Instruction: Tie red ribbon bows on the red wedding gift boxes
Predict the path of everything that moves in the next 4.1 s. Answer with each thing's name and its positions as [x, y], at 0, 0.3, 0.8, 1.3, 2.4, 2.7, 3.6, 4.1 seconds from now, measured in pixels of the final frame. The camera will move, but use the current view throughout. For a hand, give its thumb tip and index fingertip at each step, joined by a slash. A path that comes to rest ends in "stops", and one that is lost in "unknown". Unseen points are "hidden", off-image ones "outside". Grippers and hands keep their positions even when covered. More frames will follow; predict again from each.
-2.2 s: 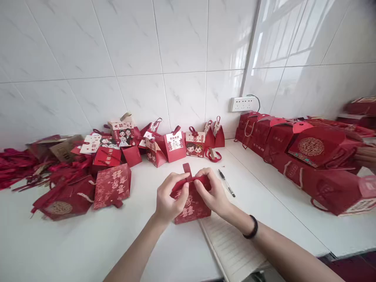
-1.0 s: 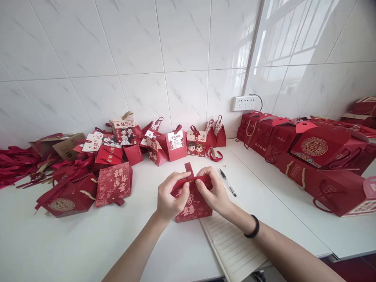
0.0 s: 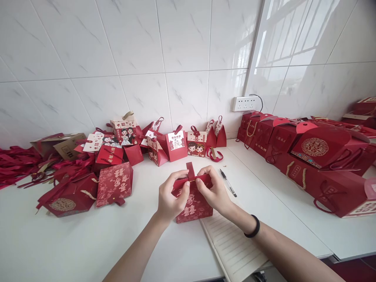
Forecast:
red floral gift box with ribbon loop: [193, 200] [193, 200] [193, 199] [193, 200] [198, 171] [205, 162] [210, 178] [209, 177]
left hand: [187, 182]/[188, 173] [187, 182]/[183, 169] [187, 179]/[180, 174] [188, 179]/[190, 180] [193, 145]/[192, 149] [194, 132]/[192, 131] [202, 139]/[198, 151] [203, 142]/[199, 151]
right hand: [198, 179]/[200, 179] [198, 180]/[200, 180] [197, 178]/[199, 179] [198, 178]/[199, 179] [206, 148]/[210, 146] [212, 132]/[219, 130] [216, 136]/[220, 139] [217, 136]/[225, 137]

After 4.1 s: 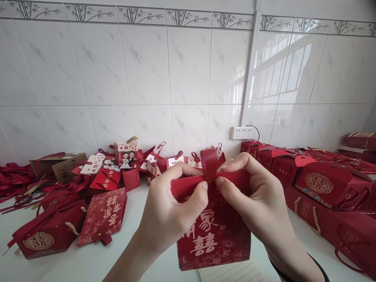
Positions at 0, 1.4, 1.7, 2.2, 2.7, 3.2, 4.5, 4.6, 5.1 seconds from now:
red floral gift box with ribbon loop: [213, 222] [217, 192] [218, 193] [221, 196] [223, 196] [223, 196] [196, 235] [195, 233] [195, 244]
left hand: [206, 181]/[201, 189] [205, 183]/[204, 173] [206, 185]/[204, 175] [208, 192]/[207, 177] [206, 197]/[208, 179] [213, 193]/[210, 179] [199, 172]/[198, 175] [200, 174]/[200, 177] [204, 175]/[205, 187]
right hand: [219, 175]/[227, 177] [227, 154]/[224, 154] [229, 154]/[230, 151] [231, 154]/[233, 151] [233, 154]/[234, 155] [233, 154]/[235, 155] [201, 186]/[203, 191] [201, 186]/[202, 191] [200, 194]/[203, 203]

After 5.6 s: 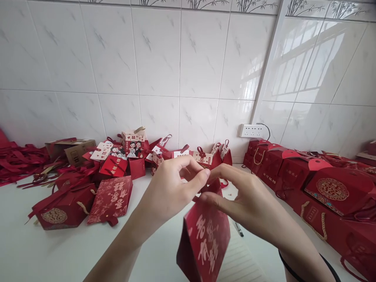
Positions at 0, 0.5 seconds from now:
red floral gift box with ribbon loop: [206, 233] [210, 211]
left hand: [208, 172]/[206, 181] [207, 166]/[203, 164]
right hand: [203, 193]/[207, 190] [218, 177]/[213, 184]

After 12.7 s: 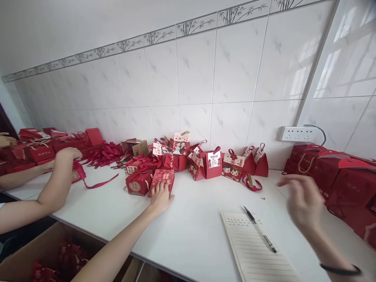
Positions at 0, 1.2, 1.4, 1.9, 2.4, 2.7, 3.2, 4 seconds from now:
red floral gift box with ribbon loop: [162, 183] [186, 206] [201, 212] [205, 210] [224, 189] [227, 192] stops
black and clear pen: [260, 229] [259, 229] [256, 230] [241, 215] [254, 206] [254, 194] [241, 181] [239, 184]
left hand: [170, 195]/[167, 184] [181, 179]/[195, 185] [212, 185]/[217, 187] [201, 194]/[197, 195] [222, 176]/[219, 179] [226, 180]/[222, 185] [230, 174]/[227, 171] [227, 172]/[231, 171]

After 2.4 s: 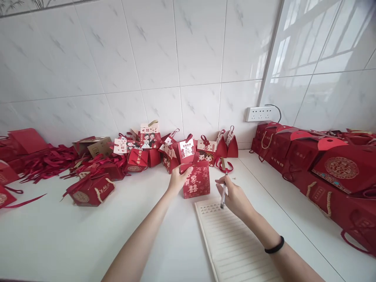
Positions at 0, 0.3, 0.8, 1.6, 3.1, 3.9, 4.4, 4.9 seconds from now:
black and clear pen: [224, 190] [223, 180] [210, 168] [209, 172] stops
left hand: [192, 167]/[191, 170] [196, 170]/[193, 175] [198, 164]/[197, 160] [197, 162]/[201, 160] stops
right hand: [219, 184]/[220, 185] [212, 176]/[216, 174] [202, 167]/[205, 165] stops

